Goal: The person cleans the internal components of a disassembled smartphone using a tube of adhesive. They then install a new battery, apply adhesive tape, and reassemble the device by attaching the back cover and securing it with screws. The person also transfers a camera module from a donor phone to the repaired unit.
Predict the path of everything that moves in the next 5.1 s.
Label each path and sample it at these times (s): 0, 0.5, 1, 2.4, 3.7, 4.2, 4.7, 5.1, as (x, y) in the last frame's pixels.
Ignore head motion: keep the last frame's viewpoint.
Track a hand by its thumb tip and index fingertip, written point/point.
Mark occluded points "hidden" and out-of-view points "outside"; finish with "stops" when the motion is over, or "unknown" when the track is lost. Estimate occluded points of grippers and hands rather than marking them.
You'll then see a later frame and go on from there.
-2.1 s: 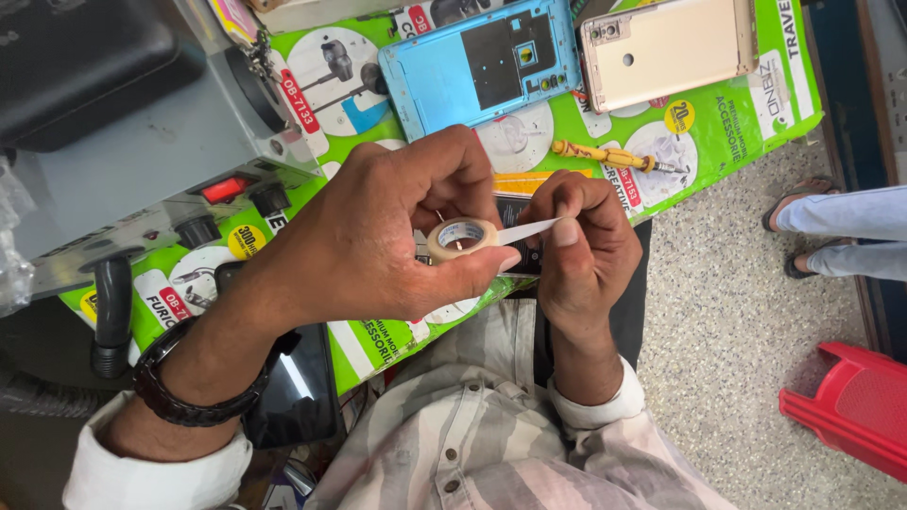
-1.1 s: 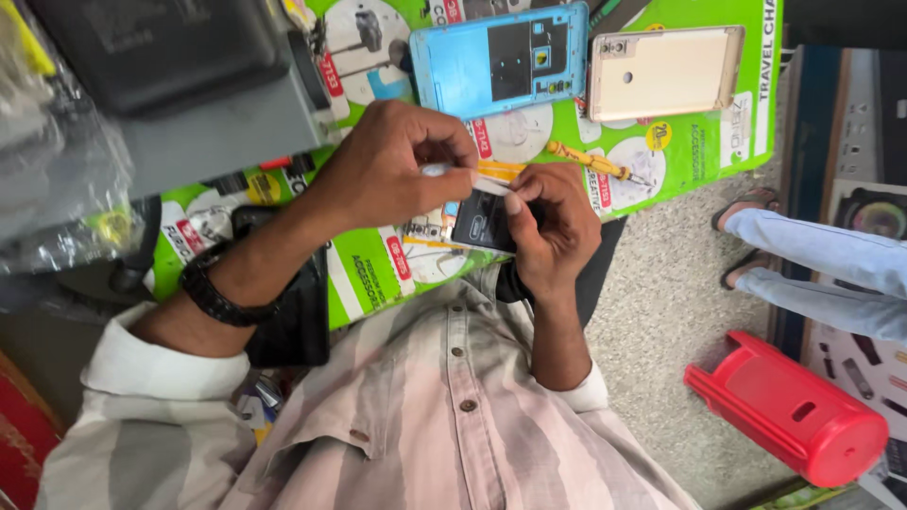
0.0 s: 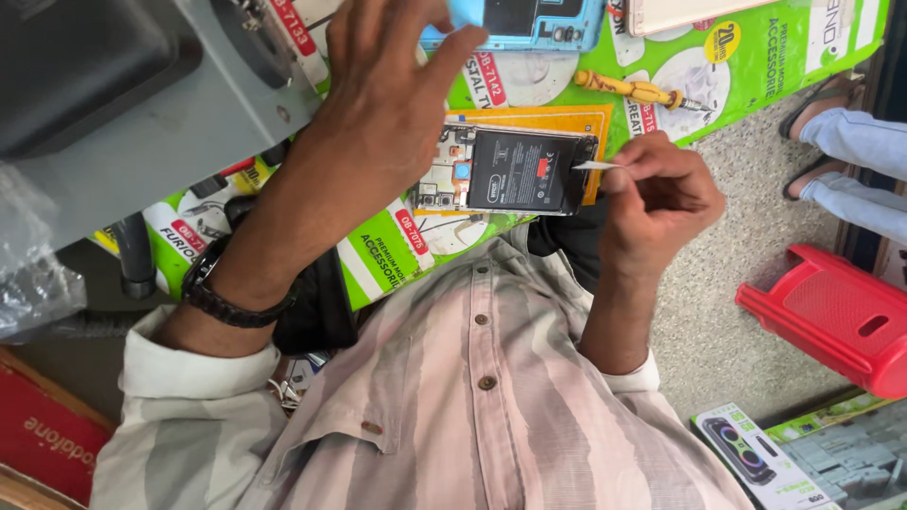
roll of off-white tape: (445, 23) (417, 49) (390, 74) stops
short strip of white tape: (597, 166) (548, 153) (552, 145) hidden (456, 155) (468, 147) stops
left hand: (440, 100)/(475, 31) (433, 200)/(464, 167) (429, 192)/(447, 185) (445, 183)/(434, 171) (421, 175)/(406, 178) (430, 180)/(424, 179) (420, 191)/(417, 184) (425, 180)/(416, 175)
right hand: (615, 164)/(634, 168) (568, 156)/(620, 140) (562, 147)/(631, 111) (488, 151)/(456, 77) (469, 165)/(435, 66) (494, 177)/(496, 156) (488, 179)/(477, 145) (489, 179)/(477, 127)

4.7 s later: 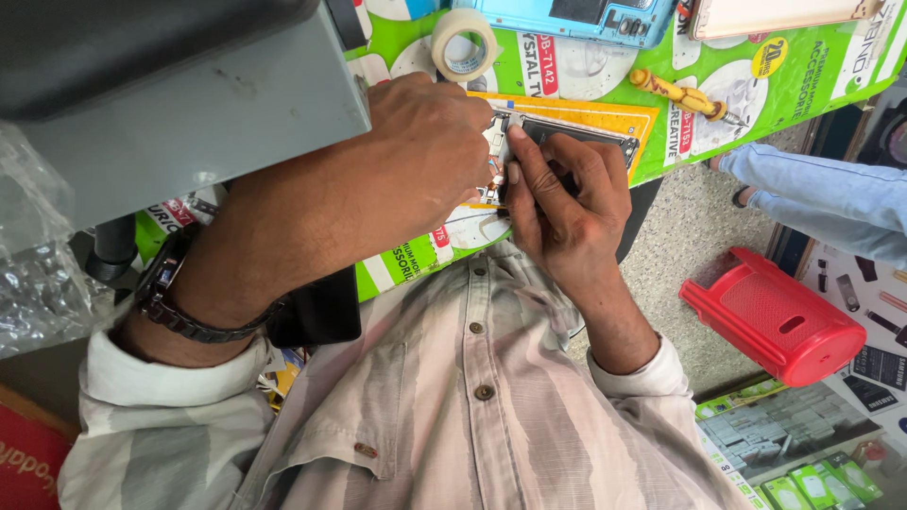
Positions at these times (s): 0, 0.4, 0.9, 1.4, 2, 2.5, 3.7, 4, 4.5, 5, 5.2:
left hand: (443, 176)/(440, 168) (446, 163)/(437, 157) (464, 167)/(441, 156) (440, 169)/(437, 169) (458, 177)/(436, 169) (447, 165)/(451, 152) (457, 170)/(461, 158) (467, 168)/(464, 159) (444, 174)/(470, 170) (441, 178)/(482, 165) (447, 174)/(498, 163)
right hand: (515, 170)/(516, 133) (516, 170)/(518, 113) (531, 173)/(530, 133) (519, 186)/(516, 150) (511, 198)/(506, 160) (590, 183)/(561, 167) (502, 182)/(501, 159) (525, 172)/(519, 169) (524, 203)/(517, 177) stops

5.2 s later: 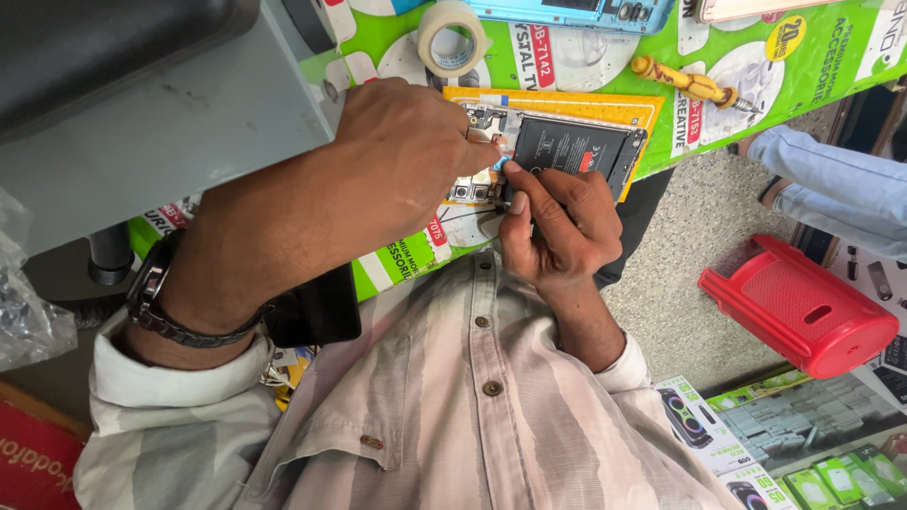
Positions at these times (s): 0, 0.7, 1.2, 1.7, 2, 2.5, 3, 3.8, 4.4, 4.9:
rose-gold phone back cover: (754, 7) (754, 7) (754, 7) (754, 7) (754, 7) (754, 7) (754, 7) (754, 7) outside (737, 187)
left hand: (442, 168)/(495, 155) (450, 175)/(485, 164) (453, 175)/(478, 170) (444, 167)/(480, 164) (458, 165)/(491, 158) (451, 170)/(487, 152) (453, 167)/(442, 171) (519, 154)/(569, 75) (521, 165)/outside (521, 214)/(694, 92)
right hand: (523, 192)/(517, 165) (521, 182)/(519, 157) (519, 181)/(521, 151) (545, 200)/(536, 176) (520, 191)/(516, 163) (530, 183)/(523, 159) (507, 156)/(508, 132) (806, 39)/outside outside (714, 219)/(706, 210)

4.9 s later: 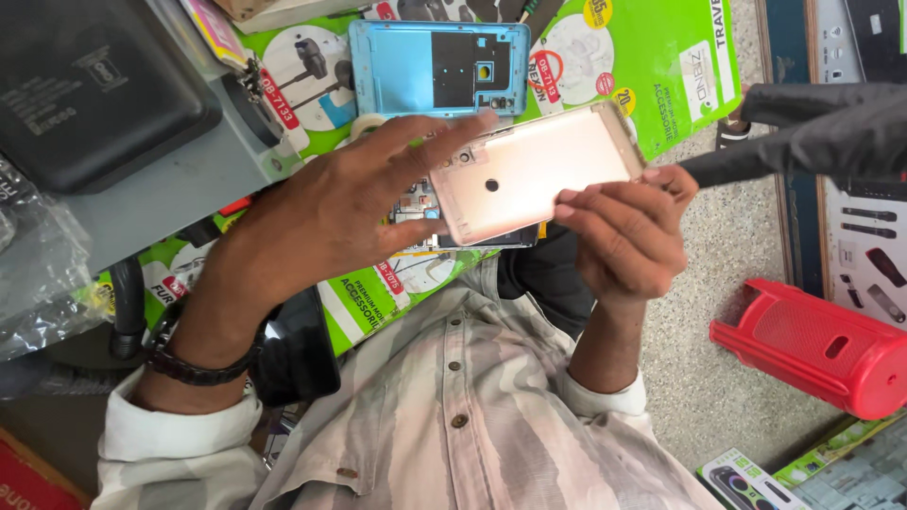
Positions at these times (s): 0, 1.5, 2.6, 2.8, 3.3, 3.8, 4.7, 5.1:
rose-gold phone back cover: (539, 173) (486, 232) (468, 219) (471, 218) (469, 212) (469, 210) (459, 206) (459, 207)
left hand: (432, 229)/(481, 122) (405, 276)/(446, 156) (378, 245)/(406, 180) (384, 246)/(406, 182) (387, 239)/(404, 180) (386, 233)/(405, 178) (382, 241)/(408, 171) (377, 213)/(404, 174)
right hand: (568, 210)/(561, 206) (538, 239)/(558, 208) (510, 223)/(533, 186) (512, 220)/(538, 183) (513, 208)/(537, 172) (514, 204)/(542, 176) (481, 254)/(473, 171) (484, 254)/(471, 168)

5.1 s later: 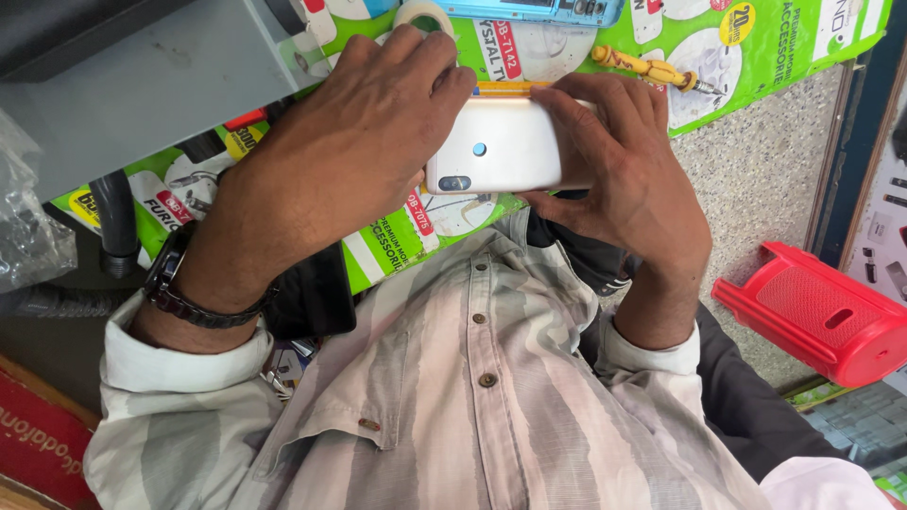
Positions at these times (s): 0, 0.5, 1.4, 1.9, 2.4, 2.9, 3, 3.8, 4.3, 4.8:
rose-gold phone back cover: (520, 144) (525, 152) (554, 52) (563, 168) (550, 203) (548, 200) (552, 186) (535, 118) (528, 125) (517, 124)
left hand: (411, 140)/(451, 91) (424, 139)/(491, 46) (500, 86)/(507, 67) (522, 194)/(512, 162) (500, 222)/(460, 198) (519, 219)/(489, 191) (518, 204)/(473, 184) (460, 138)/(420, 106) (442, 153)/(473, 12) (443, 166)/(448, 53)
right hand: (531, 203)/(536, 93) (522, 192)/(565, 100) (487, 159)/(644, 49) (528, 236)/(562, 192) (535, 241)/(567, 212) (528, 235)/(563, 208) (528, 233)/(563, 202) (533, 199)/(612, 105) (542, 196)/(603, 93) (547, 189)/(598, 84)

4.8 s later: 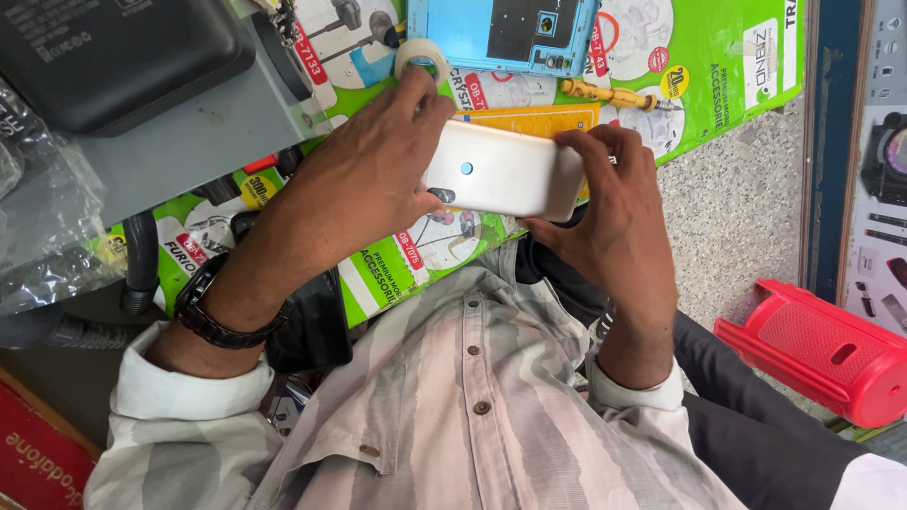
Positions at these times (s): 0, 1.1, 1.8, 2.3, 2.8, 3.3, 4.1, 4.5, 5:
rose-gold phone back cover: (500, 170) (648, 107) (473, 137) (473, 165) (487, 134) (492, 202) (489, 200) (496, 200) (487, 216)
left hand: (439, 206)/(440, 116) (489, 125)/(488, 33) (445, 103)/(493, 55) (472, 127)/(528, 102) (503, 193)/(510, 55) (482, 154)/(513, 123) (472, 177)/(518, 136) (484, 185)/(514, 145) (467, 184)/(520, 135)
right hand: (531, 224)/(564, 136) (610, 188)/(687, 174) (475, 254)/(461, 260) (465, 269)/(450, 278) (486, 296)/(509, 246) (524, 204)/(583, 136) (511, 215)/(573, 166) (510, 220)/(574, 170) (518, 218)/(568, 161)

